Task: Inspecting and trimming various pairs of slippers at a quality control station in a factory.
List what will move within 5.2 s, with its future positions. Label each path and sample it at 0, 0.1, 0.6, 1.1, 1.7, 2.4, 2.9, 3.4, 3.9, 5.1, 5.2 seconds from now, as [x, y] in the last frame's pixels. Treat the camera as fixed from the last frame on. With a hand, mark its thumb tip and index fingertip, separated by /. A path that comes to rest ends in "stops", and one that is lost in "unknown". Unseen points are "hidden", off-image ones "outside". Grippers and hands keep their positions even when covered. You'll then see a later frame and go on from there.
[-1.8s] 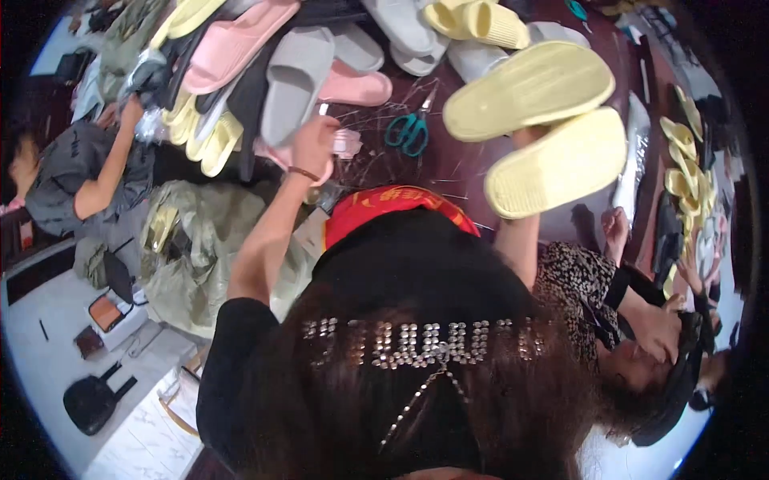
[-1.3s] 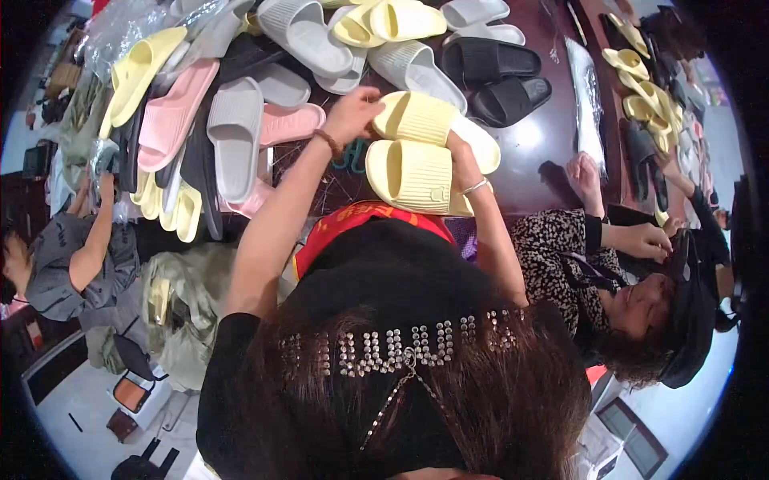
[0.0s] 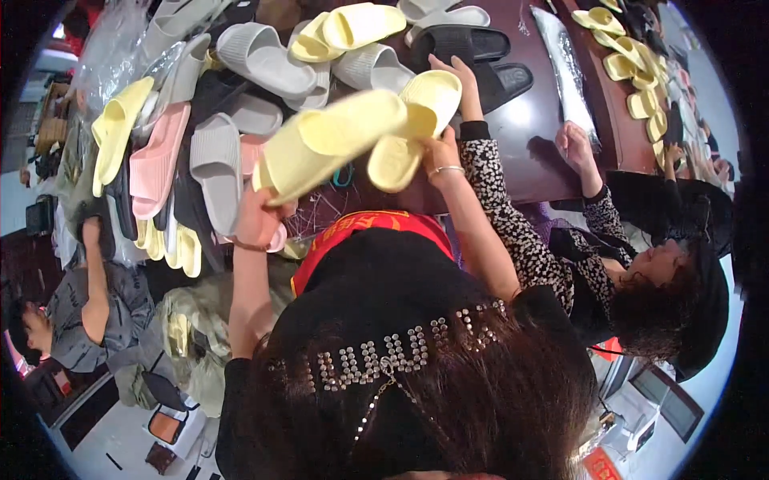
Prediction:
yellow slipper: [330, 144] [346, 162] [364, 130] [501, 103] [552, 130] stops
yellow slipper: [417, 126] [422, 101] [423, 87] [515, 77] [515, 134] stops
yellow slipper: [364, 25] [364, 25] [364, 25] [364, 25] [364, 24] [331, 40] [289, 76] [314, 76] [335, 70] [427, 62] [452, 78]
yellow slipper: [312, 40] [312, 40] [312, 40] [312, 40] [312, 40] [339, 112] [338, 105] [365, 102] [374, 118] [394, 113] [408, 115]
left hand: [270, 189]/[272, 164] [284, 202]/[288, 176] [335, 170]/[337, 151] [310, 195]/[315, 185] [298, 201]/[300, 195] [306, 85]/[277, 69] [275, 116]/[274, 112] [291, 119]/[291, 109] [305, 111]/[302, 96] [293, 128]/[294, 119] [313, 155]/[310, 142]
right hand: [421, 136]/[428, 120] [410, 131]/[427, 113] [394, 131]/[417, 103] [526, 98]/[513, 93] [387, 31]/[391, 28] [346, 63]/[337, 48] [339, 116]/[337, 93] [380, 126]/[391, 77] [385, 143]/[394, 86] [435, 95]/[426, 86] [448, 97]/[433, 89]

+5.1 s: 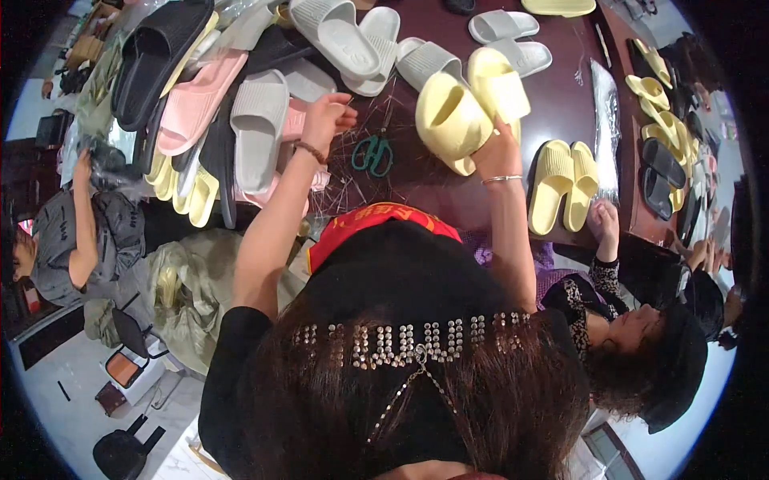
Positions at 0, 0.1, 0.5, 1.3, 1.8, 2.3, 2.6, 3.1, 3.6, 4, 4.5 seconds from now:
yellow slipper: [499, 86] [512, 108] [520, 121] [534, 125] [552, 137] [541, 73] [528, 64] stops
yellow slipper: [453, 122] [463, 128] [461, 135] [456, 130] [480, 142] [531, 109] [552, 117] stops
light gray slipper: [429, 65] [429, 65] [429, 65] [429, 65] [429, 65] [429, 65] [429, 65] [450, 102] [446, 139] [450, 132] [403, 147]
light gray slipper: [376, 48] [376, 48] [376, 48] [376, 48] [376, 48] [376, 48] [376, 48] [376, 48] [415, 76] [425, 82] [424, 86]
teal-handled scissors: [374, 150] [374, 150] [380, 148] [353, 146] [364, 170] [355, 175] [386, 167] [379, 171] stops
left hand: [347, 106]/[348, 97] [356, 138]/[356, 124] [372, 149]/[370, 127] [347, 159]/[362, 130] [366, 177]/[368, 163] [365, 182]/[362, 167] [381, 179]/[376, 153] [374, 110]/[379, 114] [378, 102]/[378, 111] [371, 105]/[370, 103] [374, 105]/[373, 98]
right hand: [494, 118]/[486, 106] [504, 123]/[490, 111] [497, 135]/[484, 122] [478, 138]/[481, 125] [502, 138]/[498, 125] [570, 89]/[558, 82] [469, 74]/[463, 73] [442, 110]/[443, 109] [448, 165]/[448, 148] [461, 157]/[473, 117] [440, 143]/[449, 108]

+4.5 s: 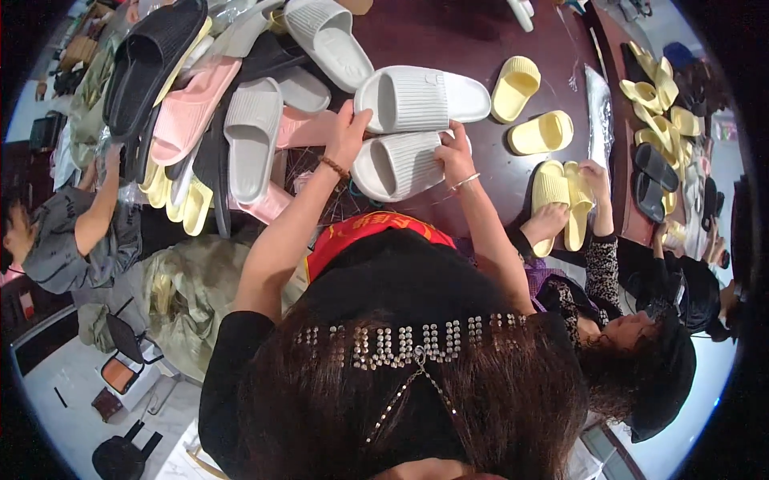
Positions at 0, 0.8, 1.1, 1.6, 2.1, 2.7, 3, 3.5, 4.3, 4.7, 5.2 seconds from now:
light gray slipper: [400, 166] [459, 131] [475, 123] [496, 176] [487, 189] [492, 205] [487, 206] [479, 196] [438, 202] [446, 196] [443, 223]
light gray slipper: [421, 100] [517, 101] [538, 104] [555, 129] [542, 135] [533, 140] [531, 143] [535, 141] [506, 138] [502, 131] [503, 148]
red-bordered white sticker: hidden hidden hidden [460, 132] [460, 132] [445, 150] [441, 151] [444, 140] hidden hidden hidden
red-bordered white sticker: hidden hidden hidden [491, 77] [491, 77] [491, 77] [491, 77] [491, 77] [491, 77] [491, 77] [439, 91]
left hand: [369, 115]/[368, 106] [349, 140]/[348, 135] [375, 189]/[375, 169] [363, 185]/[362, 162] [381, 185]/[379, 170] [438, 161]/[430, 135] [436, 162]/[429, 138] [432, 157]/[429, 146] [309, 185]/[309, 179] [316, 183]/[316, 175] [435, 108]/[425, 94]
right hand: [435, 153]/[444, 117] [501, 122]/[502, 109] [534, 129]/[510, 109] [557, 177]/[532, 144] [550, 189]/[521, 156] [536, 190]/[504, 166] [531, 195]/[504, 165] [527, 193]/[501, 164] [540, 175]/[510, 149] [553, 161]/[525, 134] [536, 155]/[511, 132]

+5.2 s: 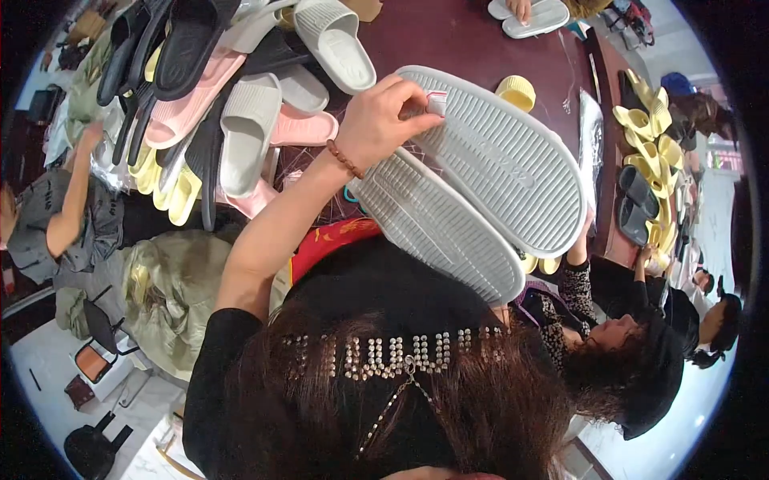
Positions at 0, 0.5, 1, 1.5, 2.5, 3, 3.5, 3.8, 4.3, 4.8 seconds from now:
light gray slipper: [435, 224] [433, 224] [436, 225] [445, 210] [414, 165] [418, 157] [405, 147] [418, 159] [440, 136] [458, 114]
light gray slipper: [495, 160] [497, 163] [498, 164] [501, 156] [463, 148] [474, 146] [466, 145] [469, 148] [499, 131] [516, 127]
teal-handled scissors: [350, 193] [350, 193] [350, 193] [350, 193] [374, 188] [336, 180] [419, 161] [405, 144] [362, 178] [350, 178]
left hand: [433, 117]/[424, 102] [426, 112]/[421, 102] [427, 110]/[426, 105] [302, 149]/[301, 144] [368, 198]/[376, 176] [338, 182]/[339, 163] [421, 153]/[431, 154] [406, 136]/[414, 135] [360, 175]/[353, 164] [415, 205]/[429, 200]
right hand: [525, 170]/[503, 146] [522, 166]/[499, 143] [517, 163]/[495, 140] [506, 152]/[482, 132] [447, 157]/[453, 151] [447, 160]/[461, 149] [438, 168]/[451, 156] [441, 168]/[455, 154] [479, 139]/[468, 127] [511, 132]/[494, 111]

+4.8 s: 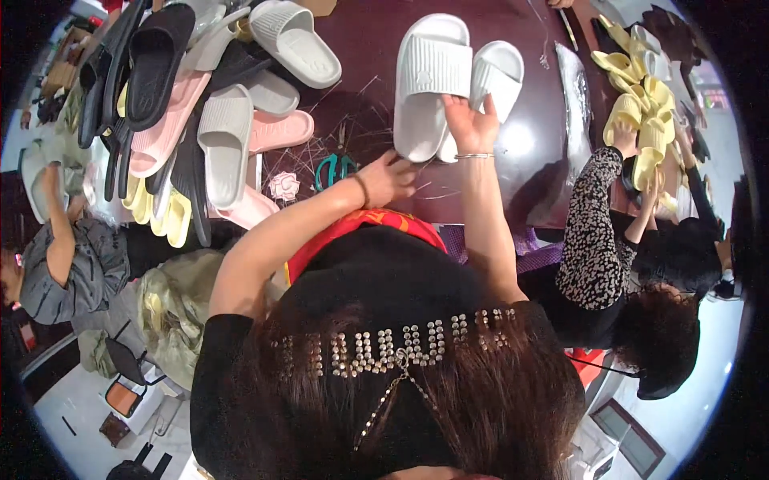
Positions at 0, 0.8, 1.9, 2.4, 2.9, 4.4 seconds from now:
light gray slipper: [430, 84] [428, 107] [423, 104] [464, 80] [526, 102] [524, 96]
light gray slipper: [493, 86] [354, 152] [397, 153] [437, 116] [494, 126] [496, 124]
black slipper: [118, 70] [118, 70] [118, 70] [118, 70] [114, 57] [363, 60]
black slipper: [93, 92] [93, 92] [93, 92] [93, 92] [90, 104] [392, 68]
left hand: [405, 185]/[418, 177] [334, 134]/[331, 106] [377, 163]/[364, 132] [408, 135]/[404, 110] [130, 58]/[112, 58] [358, 72]/[358, 55]
right hand: [489, 92]/[467, 74] [416, 123]/[413, 119] [417, 162]/[433, 148] [460, 137]/[465, 128] [512, 131]/[522, 124] [413, 99]/[409, 98]

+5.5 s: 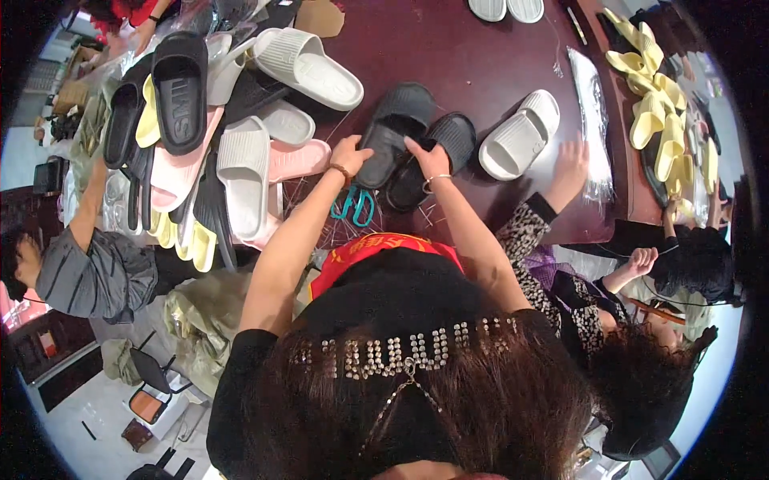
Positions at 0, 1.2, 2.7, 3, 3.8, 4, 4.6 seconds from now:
teal-handled scissors: [354, 203] [363, 202] [357, 211] [376, 206] [372, 190] [366, 191] [366, 191]
black slipper: [393, 134] [437, 102] [403, 165] [400, 164] [418, 147] [415, 148] [447, 145]
black slipper: [439, 154] [492, 139] [447, 136] [444, 136] [467, 129] [462, 129] [487, 128]
left hand: [369, 153]/[357, 137] [349, 189]/[349, 179] [362, 218]/[375, 189] [383, 208]/[396, 182] [366, 171]/[356, 156] [369, 150]/[370, 143] [184, 193]/[193, 192]
right hand: [410, 142]/[434, 149] [477, 127]/[470, 117] [441, 171]/[444, 166] [435, 174]/[440, 172] [458, 160]/[460, 157] [455, 158]/[457, 153] [482, 158]/[481, 141]

